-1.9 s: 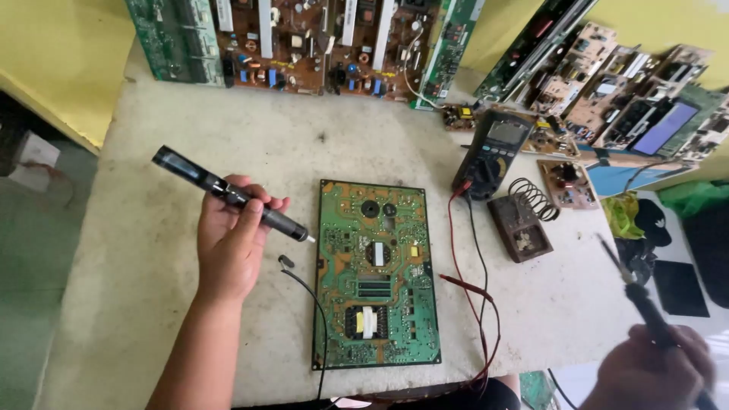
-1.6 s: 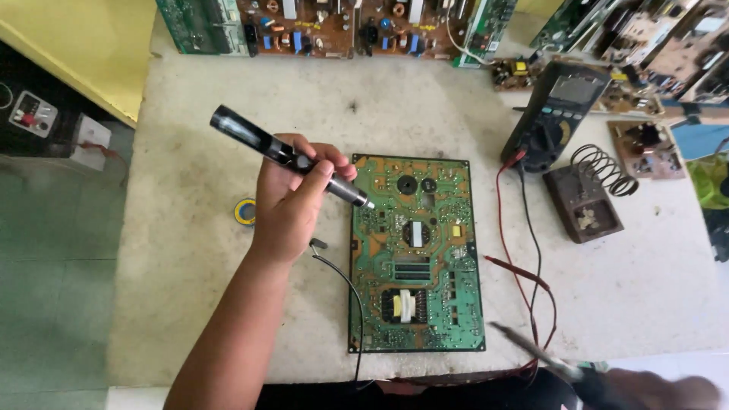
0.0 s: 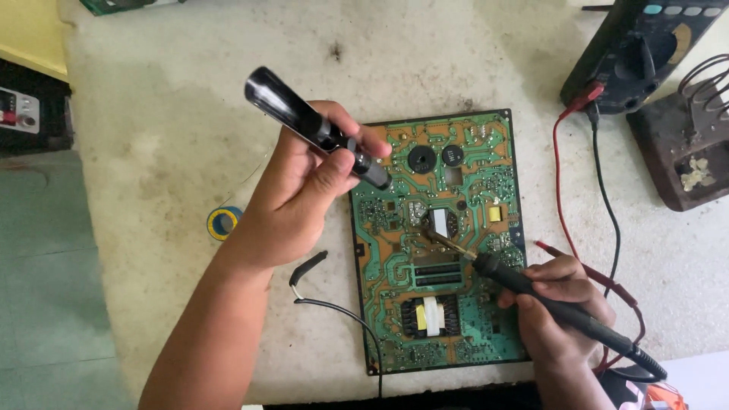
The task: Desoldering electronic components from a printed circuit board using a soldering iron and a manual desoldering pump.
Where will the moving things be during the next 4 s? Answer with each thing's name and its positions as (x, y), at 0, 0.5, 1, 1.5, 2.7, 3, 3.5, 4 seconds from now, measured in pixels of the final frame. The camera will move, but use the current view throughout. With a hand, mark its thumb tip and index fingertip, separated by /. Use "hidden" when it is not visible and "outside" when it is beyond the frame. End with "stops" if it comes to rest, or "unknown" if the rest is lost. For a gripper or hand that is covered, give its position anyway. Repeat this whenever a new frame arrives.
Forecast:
black desoldering pump: (323, 132) (338, 146) (352, 156) (360, 159) (189, 268) (215, 315) (237, 290) (237, 284)
black-handled soldering iron: (526, 290) (515, 283) (512, 282) (510, 282) (534, 303) (529, 305) (540, 315) (540, 314)
left hand: (346, 158)/(357, 137) (366, 166)/(366, 151) (378, 178)/(380, 164) (385, 183)/(389, 169) (149, 291)/(172, 251) (167, 341)/(198, 296) (229, 311)/(226, 273) (235, 298)/(231, 266)
right hand: (521, 295)/(537, 296) (507, 290)/(528, 292) (503, 288)/(525, 293) (504, 288)/(525, 292) (558, 319)/(531, 297) (556, 325)/(527, 299) (552, 330)/(528, 303) (551, 324)/(530, 301)

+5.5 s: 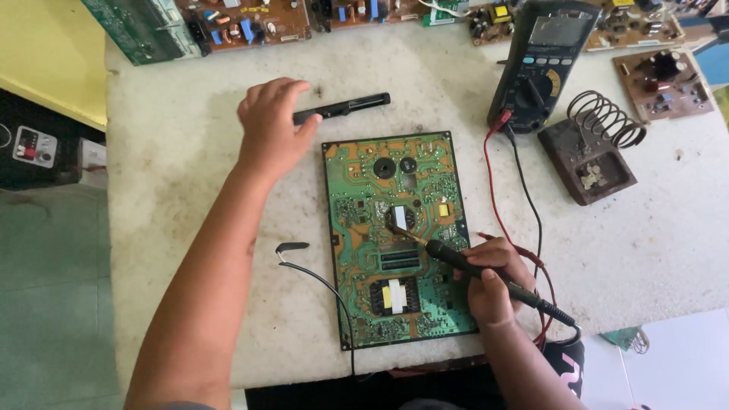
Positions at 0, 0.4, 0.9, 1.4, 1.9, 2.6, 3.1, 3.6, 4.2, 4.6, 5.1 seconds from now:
black-handled soldering iron: (469, 265) (466, 266) (469, 271) (470, 269) (455, 257) (459, 257) (459, 248) (458, 255) (453, 255) stops
blue spool of solder wire: hidden (230, 226) (222, 245) (251, 204) (290, 196) (296, 212) (305, 201) (315, 206) (320, 207) stops
left hand: (313, 123)/(306, 93) (257, 240)/(231, 210) (203, 243)/(223, 226) (284, 197)/(276, 193) (315, 191)/(313, 190) (312, 204)/(317, 202) (330, 195)/(336, 194) (338, 201)/(342, 202) (338, 198)/(334, 211) stops
right hand: (480, 282)/(467, 264) (480, 279)/(467, 263) (483, 280)/(471, 267) (482, 278)/(470, 266) (465, 262)/(461, 259) (474, 263)/(466, 258) (459, 251)/(469, 250) (459, 260)/(469, 265) (454, 258)/(465, 263) stops

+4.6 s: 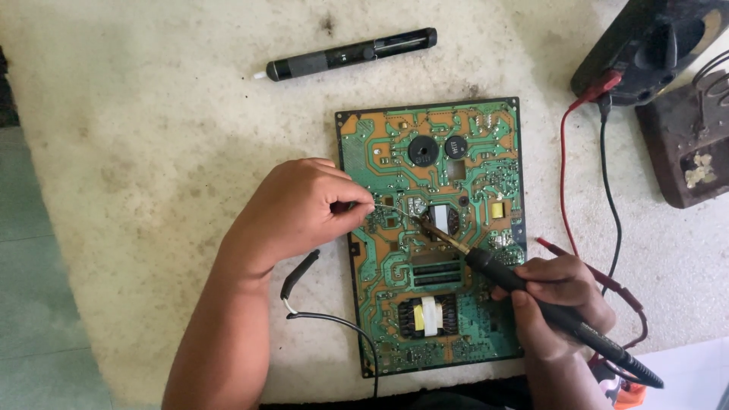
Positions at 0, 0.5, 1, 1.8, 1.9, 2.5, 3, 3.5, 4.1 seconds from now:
black-handled soldering iron: (518, 286) (517, 285) (517, 285) (518, 286) (518, 286) (540, 295) (545, 290) (544, 290) (533, 284)
blue spool of solder wire: (339, 207) (339, 207) (340, 208) (341, 208) (341, 208) (243, 218) (235, 222) (241, 224) (246, 232)
left hand: (367, 204)/(364, 218) (368, 203)/(362, 219) (368, 204)/(362, 218) (367, 204)/(358, 220) (368, 203)/(358, 221) (275, 200)/(281, 198) (251, 195)/(257, 192) (263, 191)/(265, 186) (280, 204)/(282, 198)
right hand: (520, 290)/(533, 299) (518, 290)/(534, 298) (519, 288)/(534, 298) (518, 288)/(535, 298) (519, 289)/(535, 297) (556, 315)/(554, 301) (547, 294)/(556, 296) (541, 297)/(547, 293) (509, 291)/(537, 282)

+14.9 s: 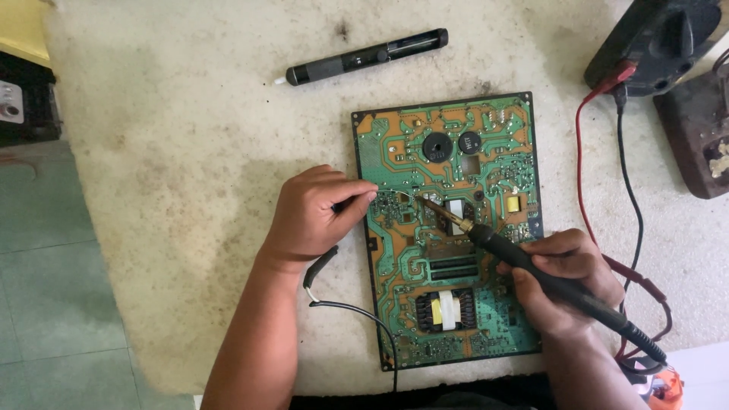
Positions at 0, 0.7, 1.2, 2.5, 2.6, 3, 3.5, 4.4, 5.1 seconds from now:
black-handled soldering iron: (523, 261) (523, 260) (550, 298) (558, 318) (568, 334) outside outside outside outside
blue spool of solder wire: (341, 207) (340, 206) (311, 195) hidden hidden hidden (280, 198) stops
left hand: (374, 193)/(376, 191) (373, 194)/(376, 190) (349, 189)/(354, 183) (314, 174)/(281, 140) (312, 175)/(277, 144) (308, 180)/(284, 154) (303, 180)/(278, 159) (299, 180)/(282, 167) (298, 179)/(286, 168)
right hand: (517, 270)/(540, 272) (515, 271)/(540, 272) (542, 306)/(557, 305) (541, 318)/(551, 310) (563, 346)/(569, 331) outside outside outside outside

